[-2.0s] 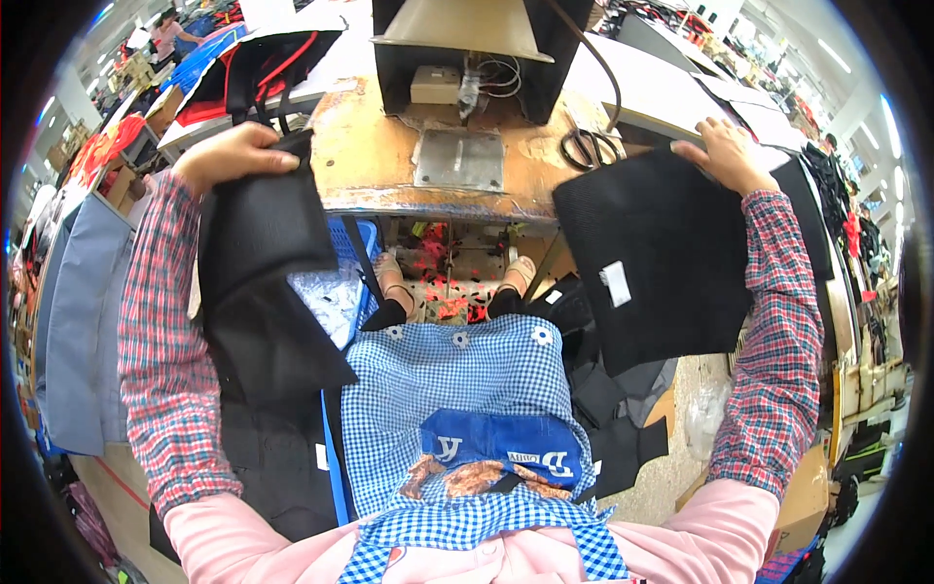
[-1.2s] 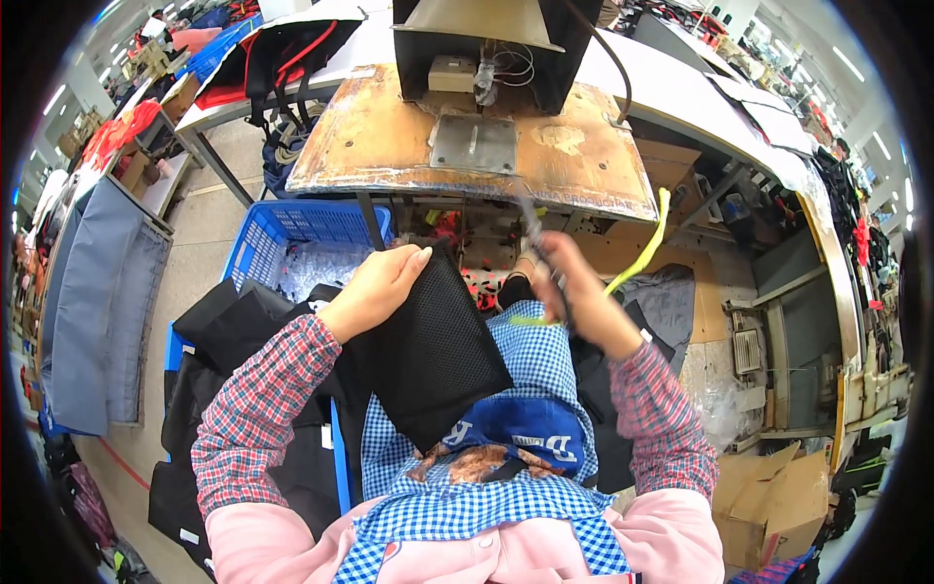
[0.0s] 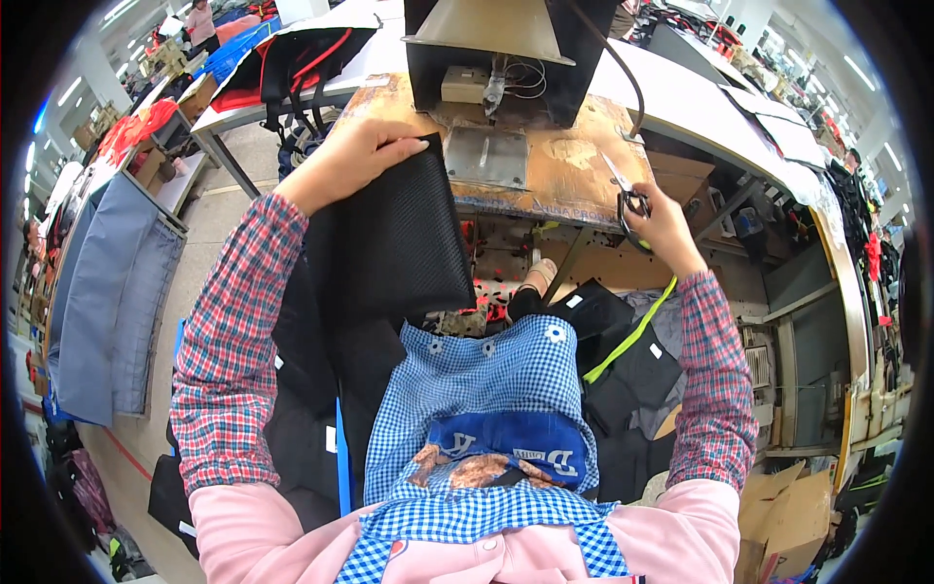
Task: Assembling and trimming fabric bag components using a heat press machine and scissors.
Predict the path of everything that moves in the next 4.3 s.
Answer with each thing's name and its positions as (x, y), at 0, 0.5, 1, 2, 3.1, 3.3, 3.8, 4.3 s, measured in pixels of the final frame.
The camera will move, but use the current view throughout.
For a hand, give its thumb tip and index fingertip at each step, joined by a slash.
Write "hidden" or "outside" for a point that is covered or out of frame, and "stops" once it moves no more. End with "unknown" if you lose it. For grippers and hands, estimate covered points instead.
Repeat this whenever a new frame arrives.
black scissors with neon yellow ribbon: (628, 197) (604, 149) (615, 153) stops
black mesh fabric panel: (397, 241) (433, 191) (406, 211) (277, 466) (620, 420) (612, 427) (735, 314) (650, 342)
black mesh fabric panel: hidden hidden hidden hidden (479, 416) (455, 409) (538, 533) (475, 445)
left hand: (416, 146)/(414, 142) (462, 111)/(458, 105) (433, 119)/(432, 109) (211, 287)/(214, 257) (527, 378)/(527, 321) (501, 390)/(487, 351) (654, 500)/(641, 457) (549, 437)/(553, 399)
right hand: (627, 212)/(637, 187) (609, 151)/(613, 142) (471, 347)/(472, 336) (295, 495)/(260, 409) (627, 358)/(649, 355) (599, 345)/(623, 336) (739, 456)/(758, 453) (649, 247)/(649, 234)

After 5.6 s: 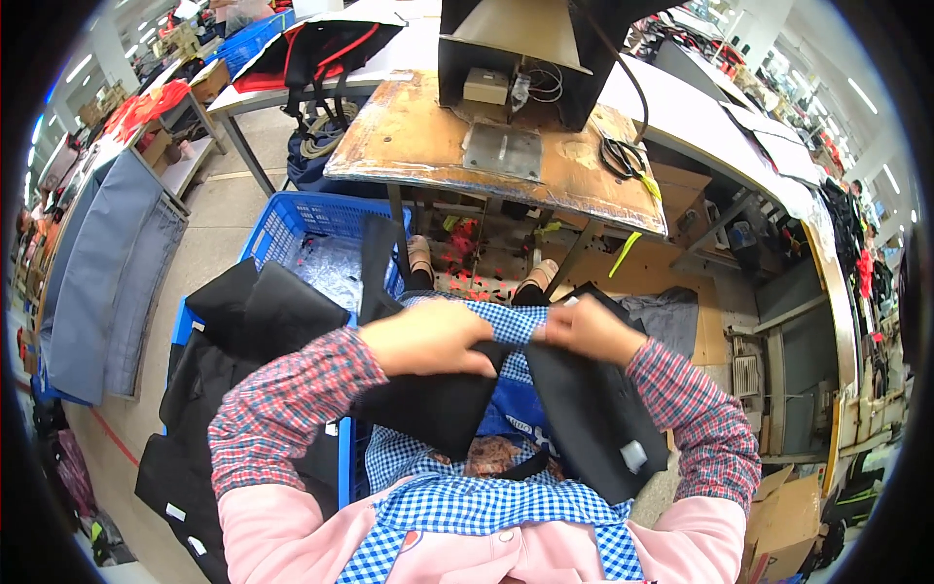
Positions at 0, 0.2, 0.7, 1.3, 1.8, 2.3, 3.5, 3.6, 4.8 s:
black scissors with neon yellow ribbon: (617, 155) (617, 155) (617, 155) (617, 155) (617, 155) (617, 155) (555, 300) (552, 302) (605, 307)
black mesh fabric panel: (595, 409) (563, 339) (558, 253) (557, 224) (561, 218) (619, 313) stops
black mesh fabric panel: (426, 397) (413, 300) (432, 187) (438, 163) (443, 145) (391, 262) (480, 314) (480, 316) (449, 207)
left hand: (491, 370)/(481, 344) (467, 252)/(456, 224) (481, 144)/(472, 133) (483, 120)/(472, 110) (468, 103)/(459, 98) (427, 192)/(409, 188) (495, 238)/(492, 237) (496, 241)/(492, 239) (468, 130)/(469, 124)
right hand: (538, 333)/(555, 336) (549, 206)/(567, 226) (542, 127)/(561, 140) (540, 106)/(558, 120) (575, 107)/(580, 110) (574, 194)/(569, 199) (548, 313)/(554, 287) (542, 320)/(551, 291) (592, 313)/(603, 302)

